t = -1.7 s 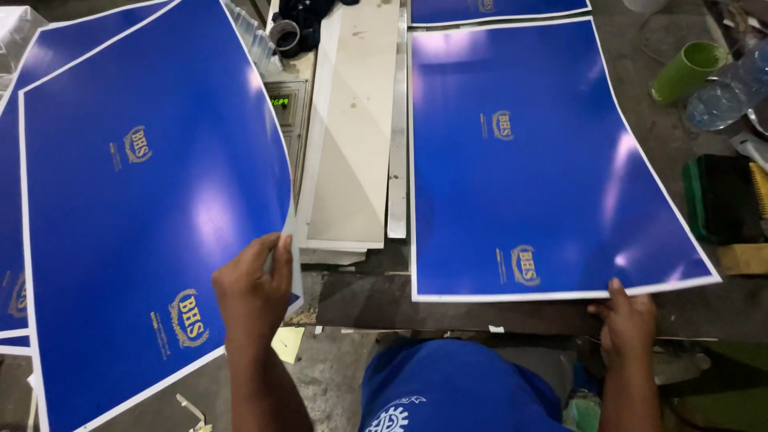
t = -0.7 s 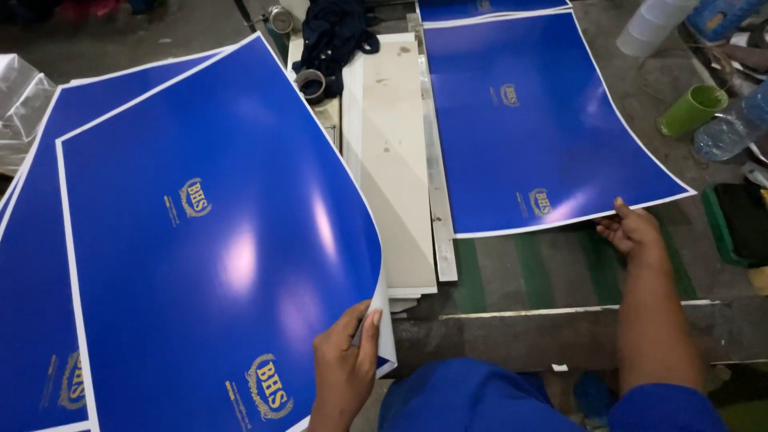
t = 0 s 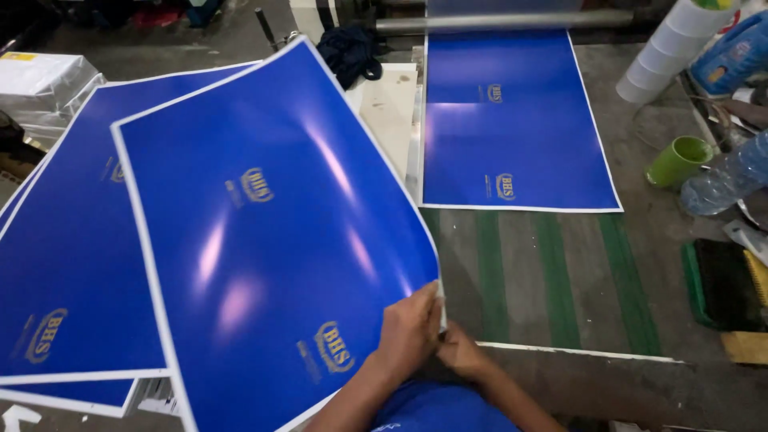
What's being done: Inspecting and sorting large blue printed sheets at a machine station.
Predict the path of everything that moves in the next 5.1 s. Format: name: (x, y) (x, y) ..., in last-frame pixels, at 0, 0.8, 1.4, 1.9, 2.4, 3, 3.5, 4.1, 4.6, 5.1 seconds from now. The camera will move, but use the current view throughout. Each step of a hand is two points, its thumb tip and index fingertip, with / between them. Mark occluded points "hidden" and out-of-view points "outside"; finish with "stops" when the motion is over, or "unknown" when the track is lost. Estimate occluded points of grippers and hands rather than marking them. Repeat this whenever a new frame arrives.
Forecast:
blue BHS printed sheet: (276, 234) (497, 230) (551, 234) (552, 234) (535, 194) (540, 93) stops
blue BHS printed sheet: (78, 252) (141, 232) (137, 216) (198, 231) (225, 239) (358, 237) (448, 230) (532, 241) (582, 235) (558, 234)
blue BHS printed sheet: hidden hidden hidden (122, 273) (122, 273) (122, 273) (116, 249) (153, 227) (145, 187) (302, 230)
left hand: (438, 296)/(436, 279) (235, 356)/(169, 365) (133, 343)/(107, 375) (280, 309)/(277, 311) (355, 288)/(349, 276) (494, 322)/(489, 300) (255, 307)/(235, 307) (170, 349)/(164, 369) (66, 325)/(67, 334) (339, 301)/(333, 296)
right hand: (431, 343)/(427, 328) (608, 322)/(606, 316) (650, 359)/(651, 348) (634, 360)/(635, 351) (598, 308)/(594, 303) (485, 339)/(480, 333) (574, 329)/(571, 320) (647, 358)/(645, 346) (673, 379)/(671, 367) (652, 377)/(650, 368)

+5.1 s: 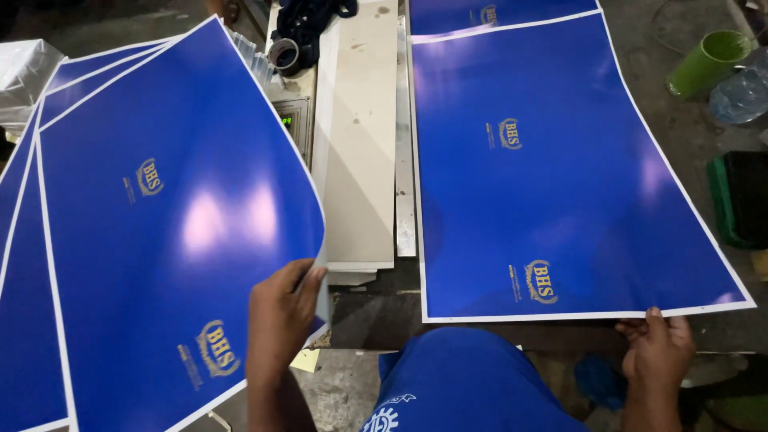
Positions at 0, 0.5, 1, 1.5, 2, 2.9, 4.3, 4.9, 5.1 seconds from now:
blue BHS printed sheet: (546, 180) (554, 161) (526, 101) (526, 101) (526, 101) (526, 101) (526, 101) hidden hidden
blue BHS printed sheet: (174, 234) (178, 242) (215, 245) (332, 203) (448, 184) (543, 180) (472, 29) stops
blue BHS printed sheet: (29, 312) (29, 312) (29, 312) (29, 312) (60, 252) (121, 218) (199, 252) (371, 181) (428, 179)
left hand: (321, 268)/(315, 262) (337, 264)/(332, 252) (395, 262)/(391, 246) (483, 273)/(471, 245) (297, 282)/(268, 268) (181, 300)/(175, 317) (362, 273)/(361, 259) (477, 285)/(462, 253) (381, 289)/(381, 267)
right hand: (652, 307)/(650, 298) (635, 272)/(636, 263) (551, 270)/(549, 255) (484, 277)/(476, 278) (595, 268)/(594, 263) (673, 308)/(670, 304) (592, 269)/(597, 256) (505, 279)/(498, 280) (554, 273)/(552, 271)

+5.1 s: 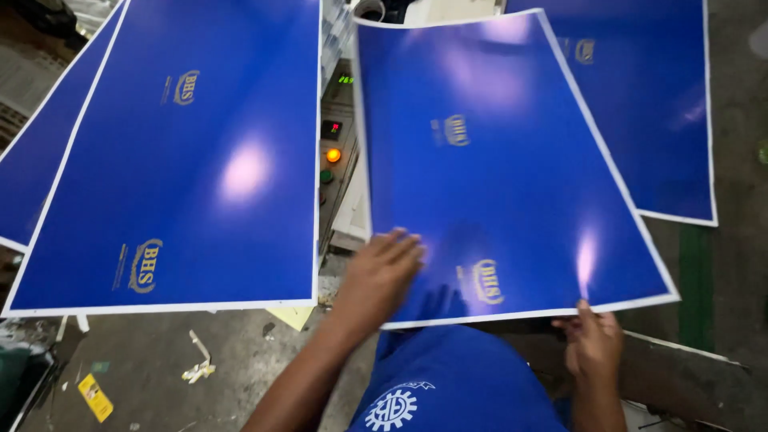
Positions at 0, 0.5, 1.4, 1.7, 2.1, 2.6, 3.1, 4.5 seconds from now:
blue BHS printed sheet: (492, 174) (571, 187) (629, 194) (639, 198) (634, 196) (637, 163) (740, 113) (740, 113)
blue BHS printed sheet: (186, 156) (205, 155) (215, 129) (193, 116) (219, 142) (204, 128) (190, 132) (308, 123)
blue BHS printed sheet: hidden hidden hidden hidden (362, 212) (362, 212) (362, 212) (560, 176)
left hand: (415, 271)/(419, 250) (287, 303)/(284, 256) (247, 219)/(234, 223) (129, 198)/(132, 219) (262, 232)/(256, 226) (165, 180)/(172, 212) (226, 188)/(227, 199) (189, 219)/(207, 233)
right hand: (581, 303)/(579, 300) (670, 336)/(672, 325) (683, 357)/(683, 355) (675, 361)/(672, 358) (660, 356)/(658, 353) (648, 292)/(643, 291) (577, 287)/(576, 272) (612, 296)/(632, 285)

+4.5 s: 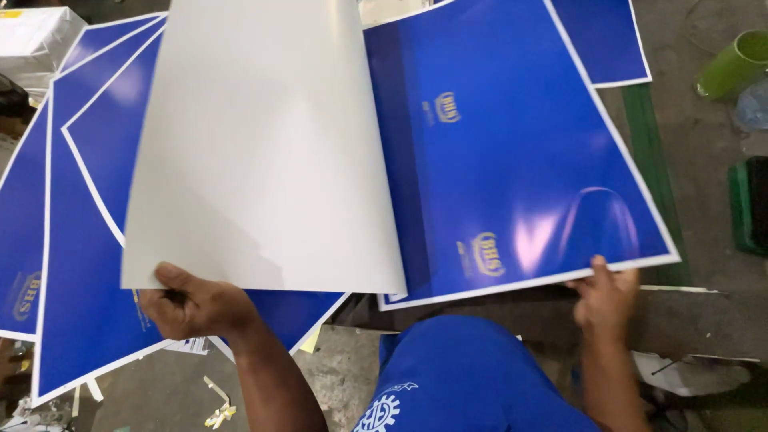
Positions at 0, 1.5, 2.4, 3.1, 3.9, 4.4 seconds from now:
blue BHS printed sheet: (258, 150) (278, 129) (308, 107) (290, 88) (395, 135) (557, 142)
blue BHS printed sheet: (504, 156) (558, 144) (548, 76) (533, 5) stops
blue BHS printed sheet: (110, 144) (110, 144) (110, 144) (110, 144) (110, 144) (265, 167)
left hand: (155, 268)/(177, 278) (237, 217)/(223, 214) (355, 248)/(345, 228) (365, 263)/(333, 217) (520, 262)/(559, 218) (375, 277)/(359, 234)
right hand: (595, 258)/(612, 244) (656, 257)/(672, 245) (640, 168)/(651, 153) (608, 124)/(611, 121) (465, 275)/(467, 244) (654, 274)/(676, 248)

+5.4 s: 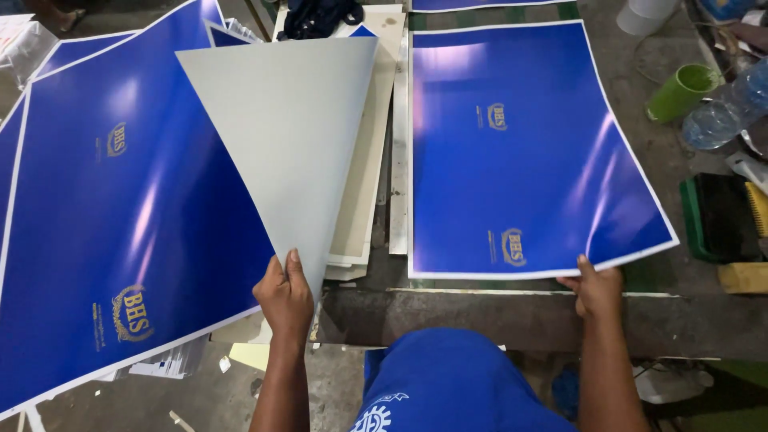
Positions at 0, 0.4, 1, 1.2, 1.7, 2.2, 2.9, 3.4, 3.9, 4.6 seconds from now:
blue BHS printed sheet: (522, 156) (511, 98) outside outside outside outside outside outside outside hidden
blue BHS printed sheet: (294, 144) (296, 135) (391, 172) (416, 169) (508, 164) (512, 177) (551, 166) (529, 140) outside outside
blue BHS printed sheet: (126, 210) (126, 210) (126, 210) (126, 210) (126, 210) (70, 189) (166, 185) (170, 202) (313, 191) (452, 167)
left hand: (292, 250)/(289, 279) (304, 261)/(303, 274) (454, 302)/(459, 271) (433, 292)/(426, 260) (281, 305)/(252, 296) (197, 330)/(127, 306) (288, 288)/(280, 275) (283, 272)/(281, 260) (471, 260)/(472, 233) (275, 263)/(263, 256)
right hand: (579, 256)/(581, 251) (564, 177)/(565, 170) (509, 256)/(503, 245) (530, 259)/(529, 251) (598, 267)/(602, 254) (611, 279)/(618, 257) (623, 297)/(633, 282) (577, 241)/(576, 233) (474, 286)/(471, 261) (564, 267)/(565, 254)

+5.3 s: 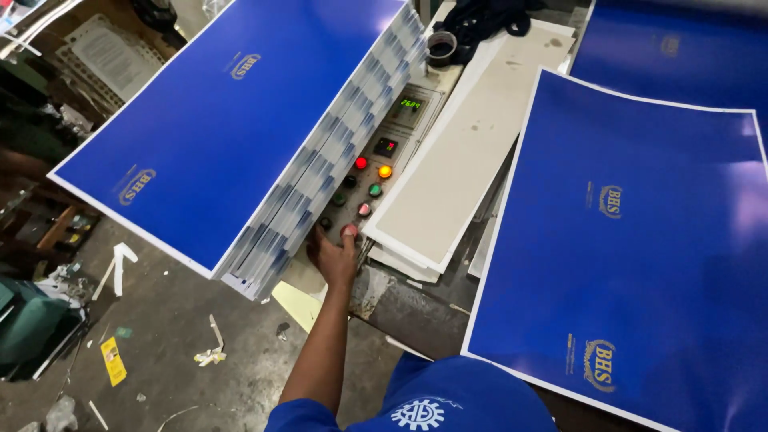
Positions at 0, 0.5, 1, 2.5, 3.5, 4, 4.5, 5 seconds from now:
blue BHS printed sheet: (621, 246) (664, 260) (691, 267) outside stops
blue BHS printed sheet: (228, 120) (228, 120) (228, 120) (229, 113) (385, 177) (588, 250) (667, 275) (666, 202)
blue BHS printed sheet: hidden hidden hidden (234, 208) (234, 208) (234, 208) (237, 128) (245, 123)
left hand: (349, 230)/(314, 222) (346, 232)/(317, 223) (358, 253)/(345, 242) (178, 218)/(168, 221) (551, 311)/(547, 295) (354, 240)/(344, 240) (242, 273)/(219, 284) (216, 238)/(206, 253)

